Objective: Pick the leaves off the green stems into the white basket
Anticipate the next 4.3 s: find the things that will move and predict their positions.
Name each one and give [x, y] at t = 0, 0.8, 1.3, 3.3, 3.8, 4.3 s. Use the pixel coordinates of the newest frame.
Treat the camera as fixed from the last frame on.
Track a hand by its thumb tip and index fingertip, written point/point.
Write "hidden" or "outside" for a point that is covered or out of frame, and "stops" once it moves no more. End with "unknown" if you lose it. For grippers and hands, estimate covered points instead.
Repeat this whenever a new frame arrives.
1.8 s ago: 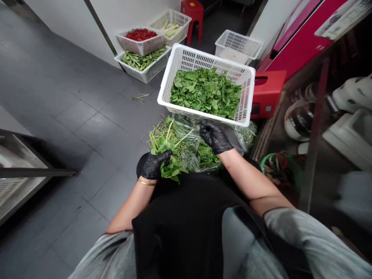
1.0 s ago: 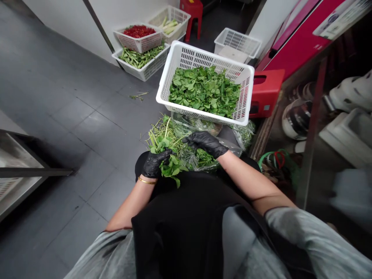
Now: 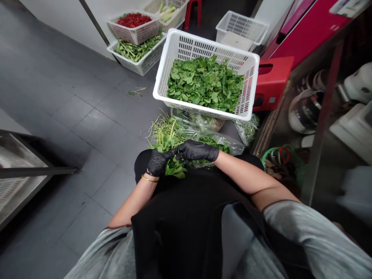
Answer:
bunch of leafy green stems: [168, 153] [152, 145] [150, 140] [159, 162] [160, 158] [159, 154]
left hand: [180, 152]/[173, 145] [159, 134]/[159, 136] [161, 139]/[157, 135] unknown
right hand: [175, 157]/[176, 159] [179, 127]/[181, 127] [167, 111]/[170, 115] [181, 143]/[190, 140] [194, 136]/[194, 134] [213, 81]/[217, 78]

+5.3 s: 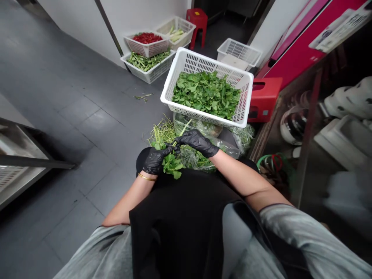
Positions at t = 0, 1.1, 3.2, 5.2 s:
bunch of leafy green stems: [166, 155] [172, 150] [167, 152] [165, 141]
left hand: [176, 149]/[171, 146] [181, 149]/[177, 145] [176, 149]/[170, 144] [166, 134]/[170, 135]
right hand: [175, 141]/[177, 143] [176, 145]/[173, 143] [169, 143]/[172, 144] [208, 78]/[205, 76]

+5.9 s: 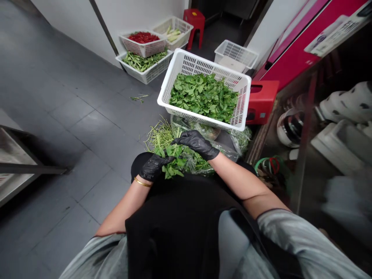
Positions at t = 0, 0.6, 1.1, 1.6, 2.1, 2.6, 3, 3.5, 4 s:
bunch of leafy green stems: [171, 158] [164, 158] [167, 160] [161, 157] [163, 156] [159, 154] [152, 142] [139, 129] [136, 130]
left hand: [177, 161]/[175, 156] [169, 150]/[170, 151] [173, 152]/[172, 153] [166, 149]/[163, 147] [173, 150]/[167, 149] [162, 141]/[159, 143] [159, 131]/[157, 133] [139, 123]/[139, 123] [134, 124]/[136, 123]

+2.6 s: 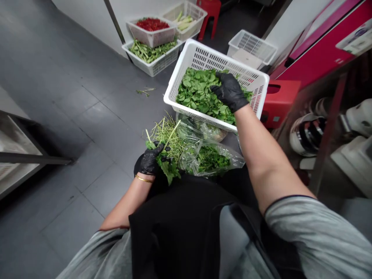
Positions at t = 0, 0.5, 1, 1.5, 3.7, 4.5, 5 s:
bunch of leafy green stems: [163, 157] [156, 143] [142, 127] [140, 128] [159, 164] [166, 168] [165, 162]
long leafy green stem: hidden hidden hidden hidden [181, 152] [184, 153] [164, 150]
left hand: [167, 144]/[164, 144] [164, 131]/[162, 133] [143, 121]/[143, 121] [138, 121]/[140, 120] [171, 158]/[162, 163] [177, 160]/[174, 164] [170, 152]/[169, 155]
right hand: [206, 86]/[213, 78] [172, 116]/[172, 119] unknown

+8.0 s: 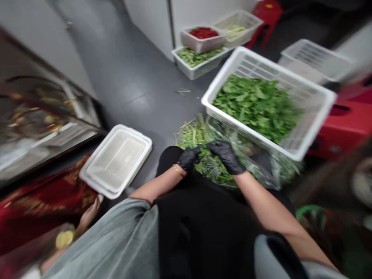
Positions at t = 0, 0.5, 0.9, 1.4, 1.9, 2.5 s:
bunch of leafy green stems: [199, 153] [200, 155] [181, 144] [196, 146] [198, 144] [202, 138]

